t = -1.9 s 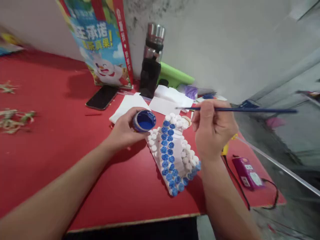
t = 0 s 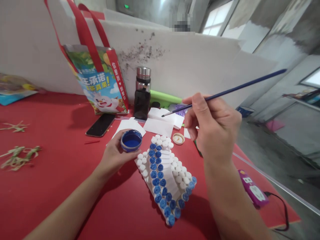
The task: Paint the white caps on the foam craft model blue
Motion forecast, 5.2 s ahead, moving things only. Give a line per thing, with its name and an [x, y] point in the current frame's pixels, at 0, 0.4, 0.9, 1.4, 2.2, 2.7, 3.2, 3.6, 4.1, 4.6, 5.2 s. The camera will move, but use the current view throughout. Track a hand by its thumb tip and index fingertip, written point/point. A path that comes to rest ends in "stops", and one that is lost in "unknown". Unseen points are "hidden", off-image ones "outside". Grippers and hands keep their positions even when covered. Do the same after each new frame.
blue paintbrush: [224, 93] [181, 113] [161, 124] [164, 122] [189, 110] [179, 113] [175, 115] [178, 114] [177, 114] stops
right hand: [194, 91]/[184, 105] [165, 111]/[168, 121] [146, 127]/[149, 136] [149, 124]/[151, 133] [186, 98]/[180, 114] [169, 107]/[171, 121] [166, 110]/[169, 123] [168, 108]/[172, 122] [167, 109]/[171, 124] [165, 110]/[171, 124] [165, 110]/[170, 124]

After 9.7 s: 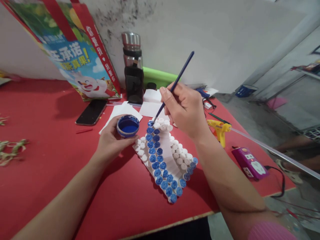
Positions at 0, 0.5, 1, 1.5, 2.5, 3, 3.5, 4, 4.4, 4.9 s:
right hand: [157, 85]/[166, 103] [156, 87]/[160, 103] [156, 85]/[164, 105] [152, 88]/[159, 104] [152, 89]/[161, 103] [155, 87]/[163, 99] [153, 87]/[162, 101] [155, 87]/[162, 100] [154, 86]/[163, 101] [154, 88]/[164, 102]

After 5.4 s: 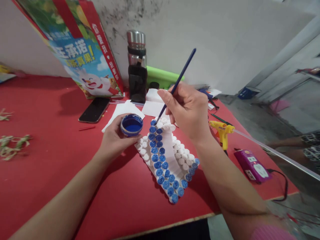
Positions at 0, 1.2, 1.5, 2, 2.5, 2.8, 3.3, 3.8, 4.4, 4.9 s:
blue paintbrush: [175, 87] [179, 83] [182, 82] [179, 85] [179, 85] [178, 85] [181, 83] [182, 82] [199, 75] [183, 89]
right hand: [158, 87]/[168, 104] [156, 88]/[169, 108] [161, 87]/[170, 103] [159, 86]/[168, 103] [160, 87]/[170, 103] [159, 89]/[167, 102] [162, 86]/[168, 102] [161, 87]/[170, 105] [185, 63]/[186, 83] [170, 82]/[178, 98]

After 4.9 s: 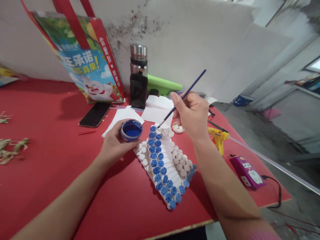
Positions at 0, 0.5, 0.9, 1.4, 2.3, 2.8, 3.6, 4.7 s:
right hand: [170, 92]/[177, 106] [167, 93]/[174, 107] [166, 92]/[173, 107] [166, 93]/[171, 106] [163, 95]/[171, 109] stops

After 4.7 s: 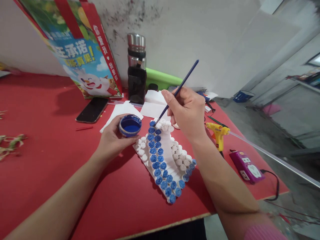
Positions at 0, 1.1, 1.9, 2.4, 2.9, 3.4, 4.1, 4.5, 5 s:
blue paintbrush: [177, 92] [183, 87] [160, 102] [159, 102] [174, 93] [190, 84] [182, 89] stops
right hand: [161, 89]/[169, 104] [172, 76]/[175, 89] [134, 110]/[148, 114] [136, 109]/[148, 115] [151, 98]/[161, 107] [169, 85]/[177, 98] [163, 93]/[171, 102] stops

